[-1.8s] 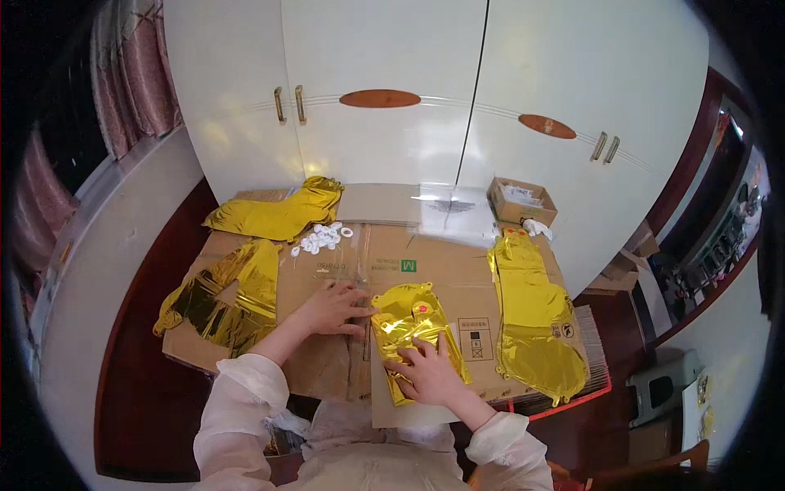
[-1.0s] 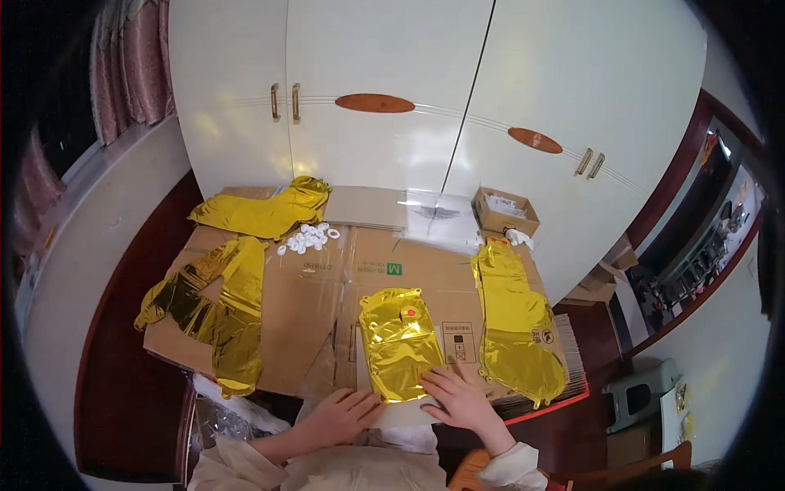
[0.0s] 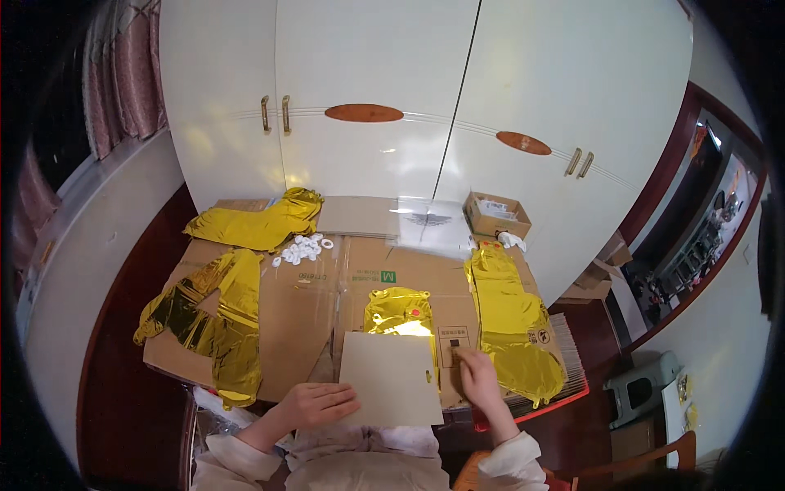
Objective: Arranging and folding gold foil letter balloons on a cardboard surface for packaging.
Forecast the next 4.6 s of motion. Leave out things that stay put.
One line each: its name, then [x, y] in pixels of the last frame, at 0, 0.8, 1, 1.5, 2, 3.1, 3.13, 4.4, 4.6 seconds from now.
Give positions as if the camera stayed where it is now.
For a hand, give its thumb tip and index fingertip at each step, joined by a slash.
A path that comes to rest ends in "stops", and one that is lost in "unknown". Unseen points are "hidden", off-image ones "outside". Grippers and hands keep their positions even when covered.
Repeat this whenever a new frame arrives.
folded gold foil balloon: [400, 319] [399, 325] [404, 322] [401, 310] [403, 313] [404, 343] [404, 348] [406, 312] [407, 312]
printed FALL backing card: [390, 379] [389, 393] [378, 386] [397, 368] [397, 378] [402, 371] stops
left hand: [342, 408]/[355, 404] [350, 425]/[360, 420] [374, 438]/[380, 430] [436, 418]/[440, 399] [403, 423]/[420, 390] [419, 414]/[424, 385] [419, 414]/[424, 385] [417, 402]/[424, 381] [418, 403]/[423, 384]
right hand: [462, 364]/[458, 348] [417, 321]/[428, 284] [418, 323]/[428, 285] [423, 318]/[428, 296] [427, 315]/[424, 312] [433, 351]/[429, 344] [434, 354]/[429, 347] [427, 316]/[431, 323] [425, 323]/[427, 324]

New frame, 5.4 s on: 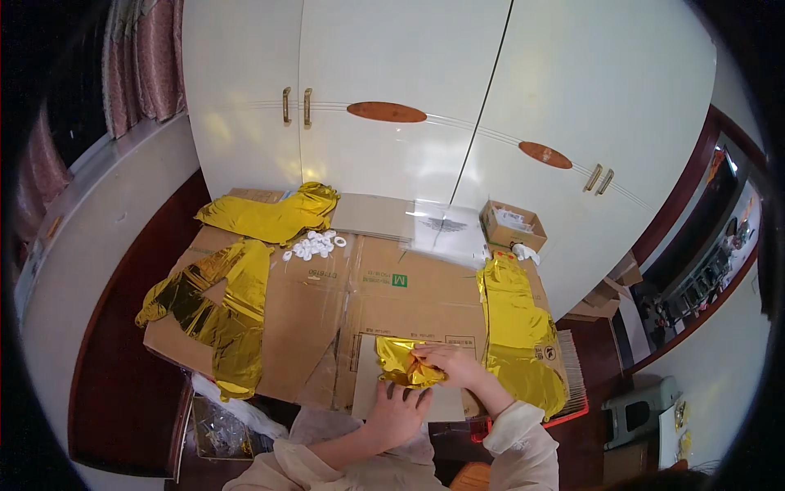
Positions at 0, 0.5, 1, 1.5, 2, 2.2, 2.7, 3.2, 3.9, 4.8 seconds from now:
folded gold foil balloon: [406, 361] [405, 362] [414, 368] [417, 370] [414, 369] [414, 368] [408, 365] [421, 367] [417, 368] [409, 369]
left hand: [419, 410]/[427, 390] [418, 412]/[426, 391] [407, 361]/[408, 337] [413, 370]/[412, 340] [414, 374]/[412, 341] [410, 377]/[402, 341] [391, 370]/[381, 341] [416, 379]/[417, 349] [417, 389]/[426, 363] [415, 392]/[412, 361]
right hand: [430, 376]/[422, 361] [431, 378]/[422, 365] [429, 378]/[424, 366] [428, 370]/[426, 349] [418, 368]/[429, 339] [417, 369]/[432, 338] [414, 370]/[441, 335] [421, 386]/[437, 349] [432, 412]/[434, 379] [423, 371]/[434, 349]

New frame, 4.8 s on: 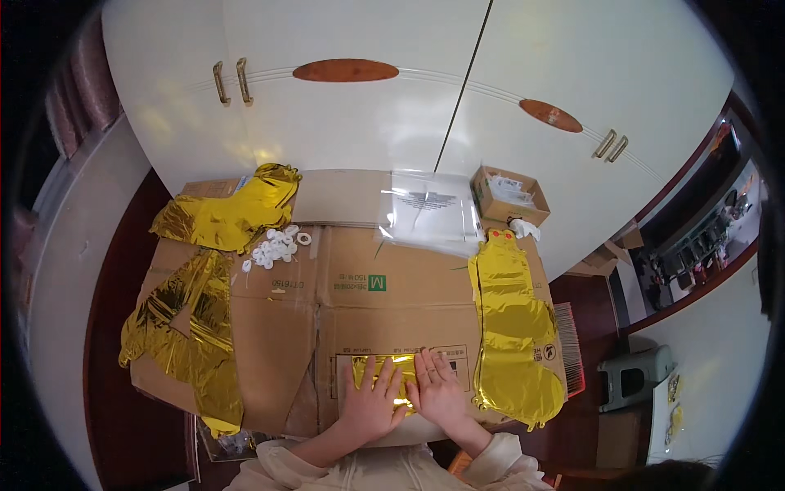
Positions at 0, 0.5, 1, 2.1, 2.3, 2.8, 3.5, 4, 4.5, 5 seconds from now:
folded gold foil balloon: [395, 382] [403, 380] [401, 381] [391, 380] [383, 382] [388, 389] [390, 416] [437, 383] [505, 360] [386, 375]
printed FALL backing card: [392, 410] [392, 410] [392, 410] [392, 411] [393, 411] [274, 383] [277, 373] [250, 339] [376, 384] [361, 378]
left hand: [403, 406]/[398, 373] [408, 386]/[403, 349] [390, 390]/[378, 350] [376, 441]/[393, 421] [377, 444]/[395, 427] [243, 441]/[247, 429] [254, 429]/[254, 413] [255, 398]/[253, 379] [339, 412]/[354, 400] [329, 403]/[323, 374]
right hand: [410, 382]/[421, 357] [406, 386]/[419, 355] [418, 386]/[426, 357] [415, 385]/[419, 355] [392, 378]/[382, 352] [386, 391]/[373, 368] [380, 439]/[370, 410] [461, 378]/[449, 368] [527, 357]/[515, 337] [400, 364]/[387, 357]

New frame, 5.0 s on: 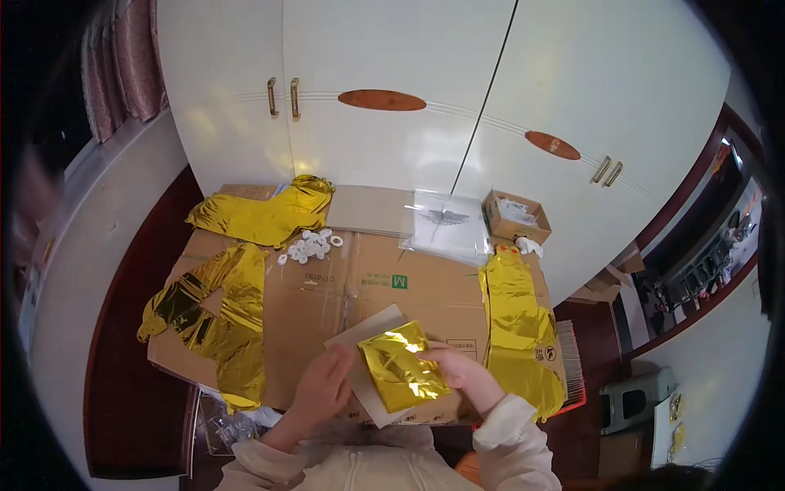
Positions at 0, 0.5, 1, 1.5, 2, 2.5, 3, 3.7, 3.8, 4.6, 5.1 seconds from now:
folded gold foil balloon: [402, 366] [384, 346] [383, 355] [380, 367] stops
left hand: [350, 385]/[349, 355] [353, 373]/[354, 350] [351, 346]/[360, 340] [380, 347]/[388, 346] [374, 381]/[376, 358] [384, 403]/[375, 358] [379, 408]/[375, 359] [354, 342]/[353, 331] [366, 344]/[364, 331] [384, 373]/[374, 338] [377, 343]/[376, 332]
right hand: [416, 354]/[405, 350] [410, 348]/[402, 333] [437, 347]/[432, 329] [407, 383]/[409, 358] [388, 390]/[389, 362] [399, 378]/[397, 354] [391, 366]/[393, 337] [387, 369]/[391, 335] [387, 368]/[394, 333] [386, 369]/[399, 327] [386, 368]/[402, 326]

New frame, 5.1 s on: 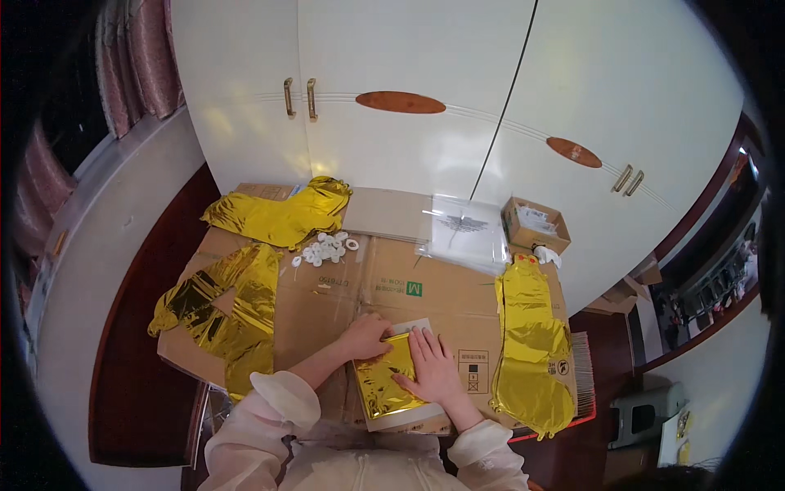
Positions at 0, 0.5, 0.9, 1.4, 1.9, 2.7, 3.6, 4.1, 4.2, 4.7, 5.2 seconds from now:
folded gold foil balloon: [391, 374] [390, 374] [390, 375] [390, 375] [391, 375] [407, 383] [406, 388] [410, 392] stops
printed FALL backing card: [399, 372] [397, 372] [399, 372] [397, 372] [396, 372] [407, 377] [421, 384] stops
left hand: [389, 350]/[388, 338] [389, 339]/[381, 338] [383, 338]/[376, 331] [376, 355]/[374, 330] [395, 409]/[388, 356] [403, 419]/[389, 372] [377, 394]/[367, 367] [357, 393]/[370, 377] [356, 390]/[374, 376] [358, 391]/[378, 386] [358, 395]/[379, 393]
right hand: [396, 375]/[414, 333] [395, 374]/[411, 335] [395, 375]/[410, 335] [395, 374]/[410, 334] [394, 380]/[405, 338] [440, 401]/[408, 347] [416, 399]/[410, 371] [403, 402]/[406, 374] [403, 402]/[406, 373] [400, 404]/[398, 375] [393, 395]/[389, 370]

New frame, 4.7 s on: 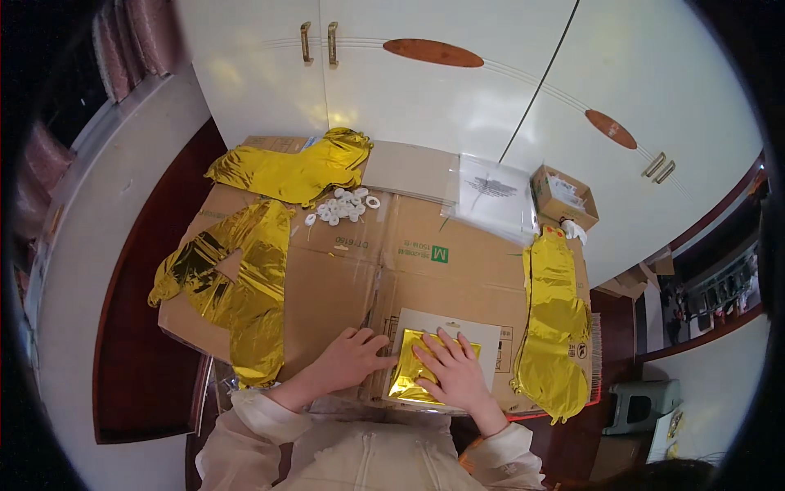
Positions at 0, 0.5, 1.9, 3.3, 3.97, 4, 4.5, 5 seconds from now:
left hand: [374, 364]/[396, 360] [373, 369]/[396, 367] [388, 393]/[393, 380] [383, 399]/[391, 388] [386, 404]/[392, 384] [387, 405]/[392, 384] [391, 400]/[392, 375] [376, 398]/[387, 374]
right hand: [418, 380]/[418, 349] [411, 370]/[408, 342] [398, 388]/[407, 342] unknown

